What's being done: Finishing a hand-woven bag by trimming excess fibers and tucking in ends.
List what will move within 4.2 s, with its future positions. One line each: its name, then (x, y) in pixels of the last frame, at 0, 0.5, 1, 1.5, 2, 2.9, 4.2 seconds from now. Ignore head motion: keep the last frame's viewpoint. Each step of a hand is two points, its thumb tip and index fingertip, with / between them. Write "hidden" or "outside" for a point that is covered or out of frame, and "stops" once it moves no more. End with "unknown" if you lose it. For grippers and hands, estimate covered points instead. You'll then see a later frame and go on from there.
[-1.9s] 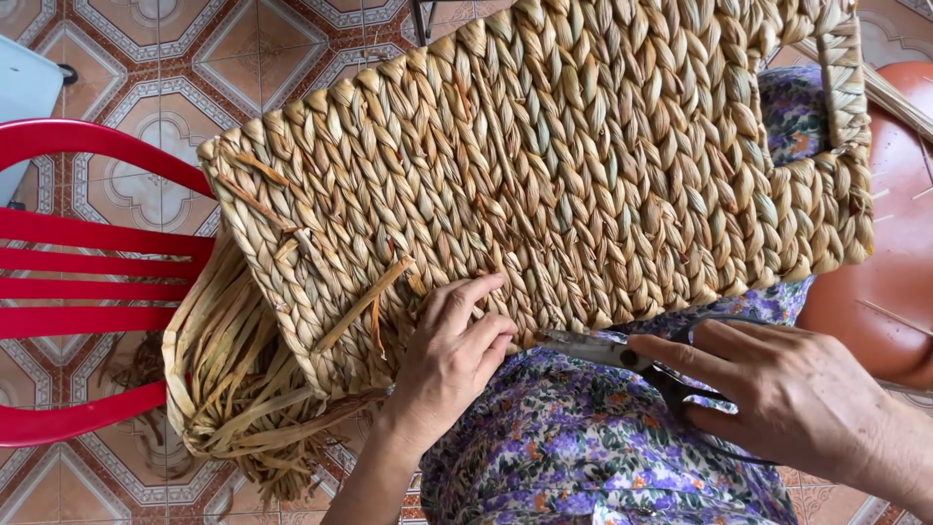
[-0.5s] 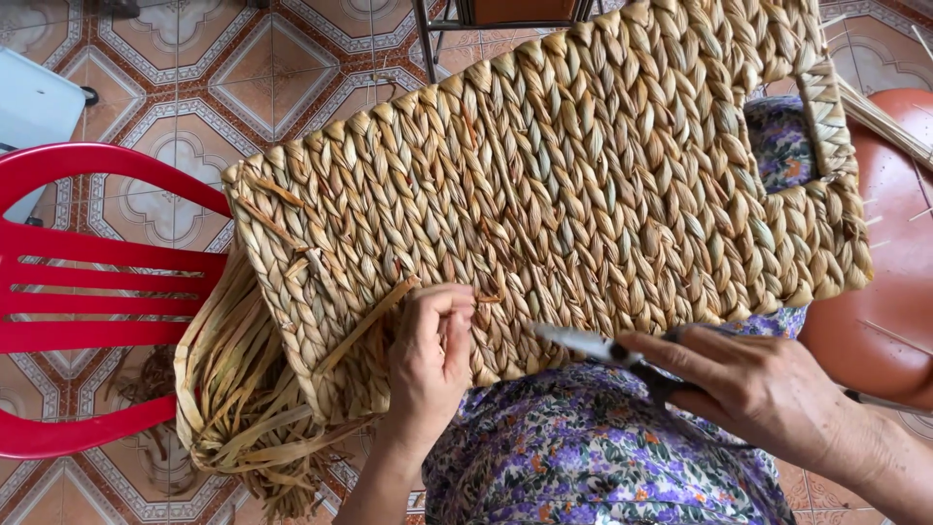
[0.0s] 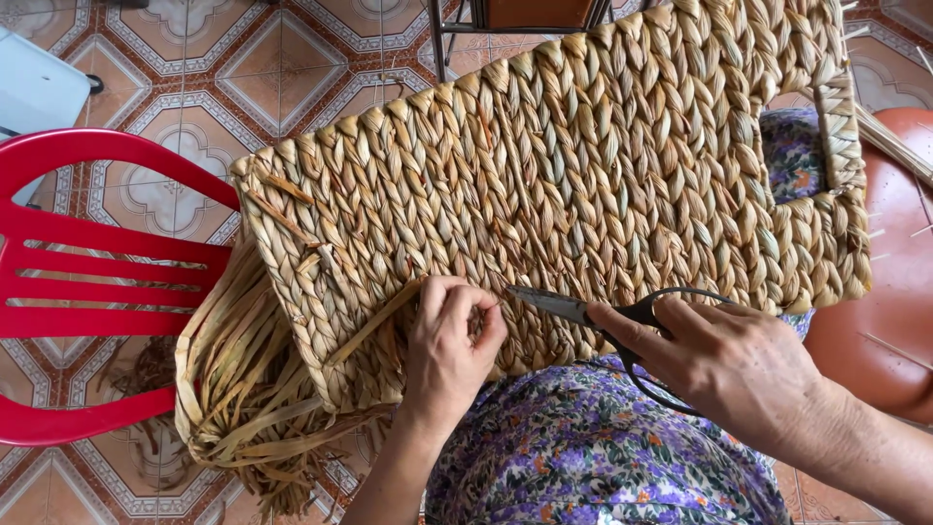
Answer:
black-handled scissors: (598, 316) (581, 316) (601, 322) (581, 274) (563, 263) (600, 263) (584, 280)
left hand: (495, 307)/(482, 305) (477, 303)/(483, 289) (485, 295)/(483, 275) (486, 224)/(480, 222) (483, 222)/(479, 220) (507, 228)/(509, 221) (508, 258)/(503, 256)
right hand: (643, 367)/(581, 299) (639, 365)/(581, 311) (635, 365)/(594, 295) (615, 330)/(584, 251) (592, 320)/(566, 242) (629, 313)/(608, 238) (623, 330)/(585, 257)

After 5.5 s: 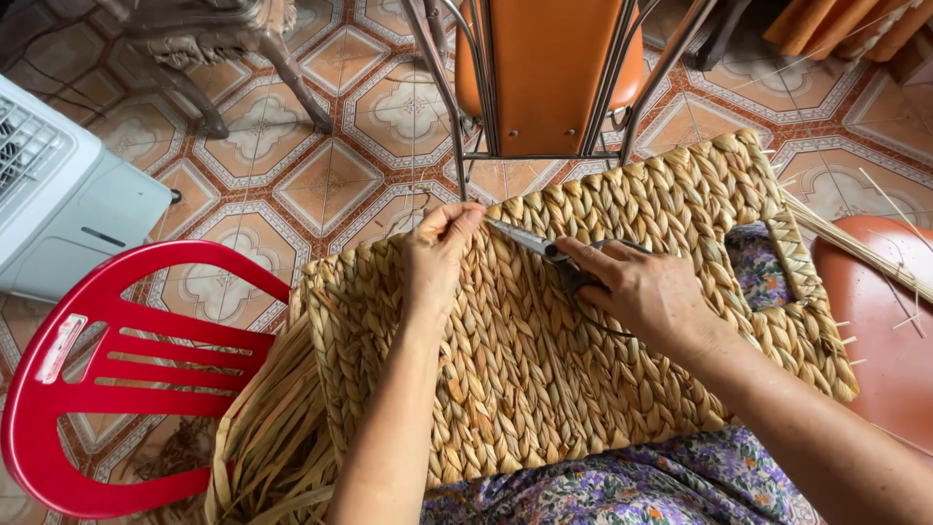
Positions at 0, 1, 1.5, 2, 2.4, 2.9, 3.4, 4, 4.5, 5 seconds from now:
woven straw bag panel: (571, 324) (605, 330) (603, 333) (602, 335) (602, 349) (603, 347) (616, 353) (587, 350) (582, 338) (569, 331)
black-handled scissors: (554, 251) (612, 325) (584, 323) (566, 323) (580, 335) (608, 317) (609, 317) (559, 316) (517, 309) (401, 280)
left hand: (476, 215)/(478, 212) (350, 343)/(339, 335) (374, 324)/(363, 311) (484, 317)/(493, 297) (505, 321)/(499, 289) (544, 376)/(511, 322) (543, 451)/(536, 419) (372, 316)/(361, 302) (354, 274)/(340, 264) (327, 268)/(325, 269)
right hand: (582, 295)/(562, 240) (639, 370)/(624, 313) (623, 380)/(579, 311) (625, 367)/(566, 323) (616, 385)/(582, 314) (620, 366)/(619, 306) (620, 369)/(617, 306) (584, 364)/(565, 301) (546, 347)/(522, 296) (435, 316)/(407, 256)

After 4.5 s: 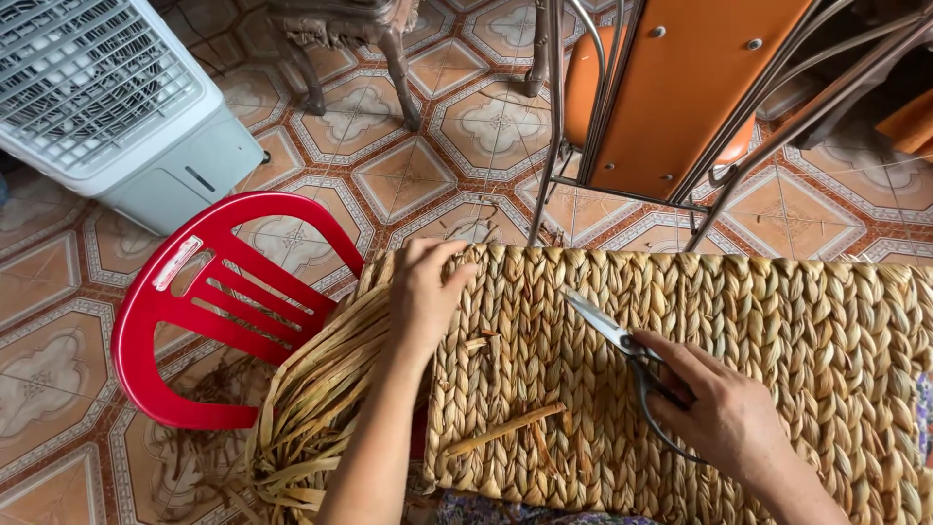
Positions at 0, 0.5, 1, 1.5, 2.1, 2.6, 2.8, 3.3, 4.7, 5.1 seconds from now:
woven straw bag panel: (700, 391) (692, 380) (692, 381) (691, 373) (723, 395) (723, 395) (723, 393) (730, 396) (718, 389) (713, 376)
black-handled scissors: (628, 343) (517, 280) (513, 283) (581, 284) (659, 338) (645, 353) (651, 358) (658, 362) (641, 361) (619, 368)
left hand: (472, 261)/(462, 248) (449, 248)/(446, 248) (448, 248)/(446, 247) (429, 254)/(412, 235) (544, 338)/(509, 296) (487, 312)/(478, 296) (484, 301)/(472, 301) (556, 316)/(544, 315) (496, 259)/(495, 255) (485, 333)/(474, 318)
right hand: (647, 388)/(640, 332) (541, 324)/(529, 260) (534, 323)/(519, 259) (599, 324)/(593, 273) (681, 398)/(675, 341) (664, 406)/(658, 345) (668, 413)/(664, 349) (677, 419)/(669, 347) (662, 412)/(652, 354) (643, 422)/(626, 353)

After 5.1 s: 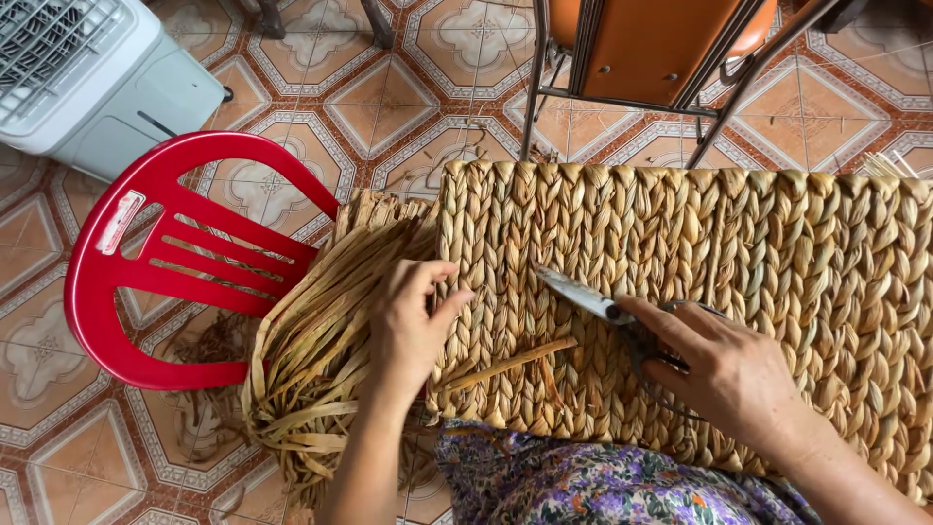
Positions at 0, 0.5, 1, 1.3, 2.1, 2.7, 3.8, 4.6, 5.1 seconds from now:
black-handled scissors: (614, 312) (551, 294) (577, 302) (561, 328) (552, 328) (662, 337) (620, 362) (642, 395) (601, 398)
long brown fiber strand: (510, 363) (510, 363) (510, 363) (510, 363) (510, 363) (530, 353) (533, 322) (527, 324) (514, 329)
left hand: (468, 286)/(456, 271) (474, 266)/(461, 266) (417, 266)/(401, 244) (453, 294)/(437, 270) (469, 294)/(455, 276) (490, 341)/(472, 319) (538, 339)/(537, 330) (537, 348)/(515, 345) (533, 370)/(519, 361)
right hand: (640, 365)/(621, 296) (585, 341)/(557, 276) (603, 344)/(581, 289) (599, 375)/(568, 316) (627, 358)/(555, 313) (686, 387)/(674, 340) (662, 416)/(628, 339) (685, 445)/(655, 366) (652, 449)/(606, 372)

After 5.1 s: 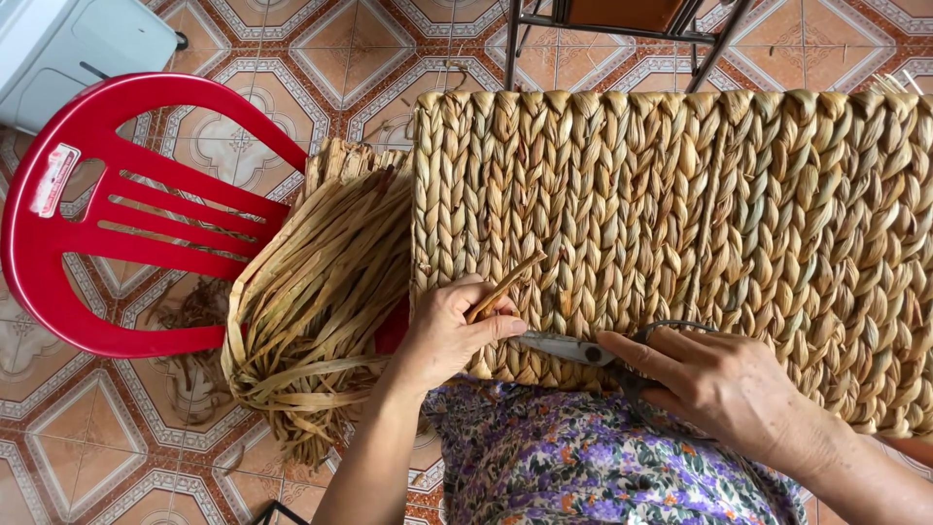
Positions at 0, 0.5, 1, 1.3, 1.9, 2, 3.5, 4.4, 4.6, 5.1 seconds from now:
woven straw bag panel: (707, 248) (711, 244) (711, 250) (709, 250) (694, 240) (694, 238) (695, 242) (724, 256) (732, 256) (740, 259)
black-handled scissors: (595, 354) (603, 346) (542, 333) (534, 333) (537, 357) (532, 355) (483, 367) (691, 317) (695, 345) (649, 355)
long brown fiber strand: (504, 286) (447, 298) (434, 307) (426, 298) (427, 351) (419, 351) (395, 379) (509, 307) (569, 298) (548, 306)
left hand: (524, 328)/(510, 319) (465, 335)/(438, 327) (449, 326)/(437, 323) (442, 317)/(438, 316) (437, 353)/(426, 350) (433, 354)/(426, 354) (417, 374)/(407, 369) (532, 309)/(526, 319) (581, 306)/(555, 293) (579, 318)/(563, 319)
right hand: (646, 405)/(600, 328) (650, 393)/(604, 319) (586, 370)/(549, 308) (576, 361)/(534, 313) (589, 389)/(540, 327) (582, 386)/(533, 327) (534, 369)/(492, 344) (715, 372)/(704, 298) (730, 405)/(708, 321) (694, 417)/(658, 327)

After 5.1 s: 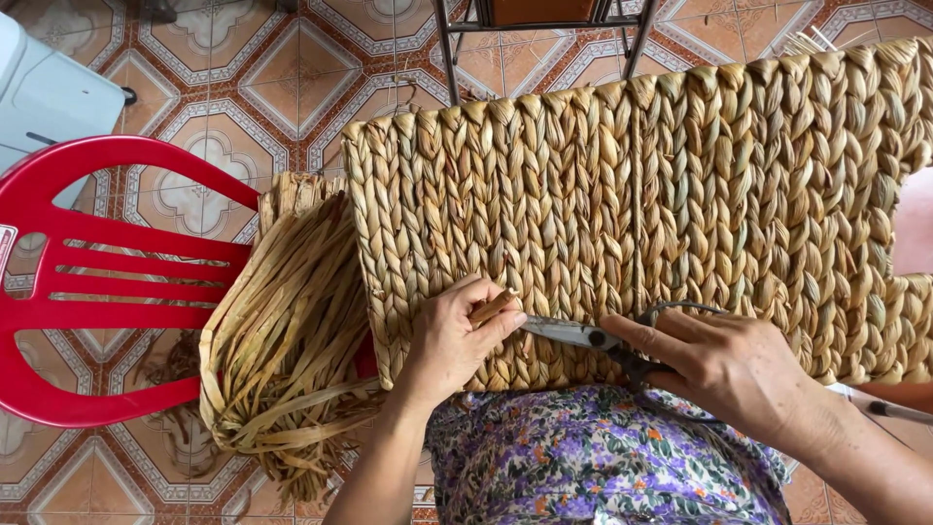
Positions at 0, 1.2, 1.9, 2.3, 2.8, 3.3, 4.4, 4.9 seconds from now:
black-handled scissors: (598, 338) (607, 335) (595, 289) (579, 284) (656, 332) (587, 350) (661, 373) (759, 340)
long brown fiber strand: (491, 308) (454, 296) (472, 268) (469, 272) (498, 369) (473, 344) (549, 348) (337, 286)
left hand: (522, 315)/(508, 318) (492, 292)/(491, 305) (495, 269)/(486, 261) (491, 269)/(485, 260) (508, 363)/(493, 354) (497, 342)/(484, 341) (556, 344)/(556, 342) (391, 275)/(386, 268)
right hand: (648, 390)/(600, 310) (655, 381)/(607, 311) (635, 339)/(590, 274) (629, 319)/(576, 271) (695, 375)/(663, 309) (636, 393)/(577, 319) (705, 423)/(660, 345) (760, 391)/(779, 326)

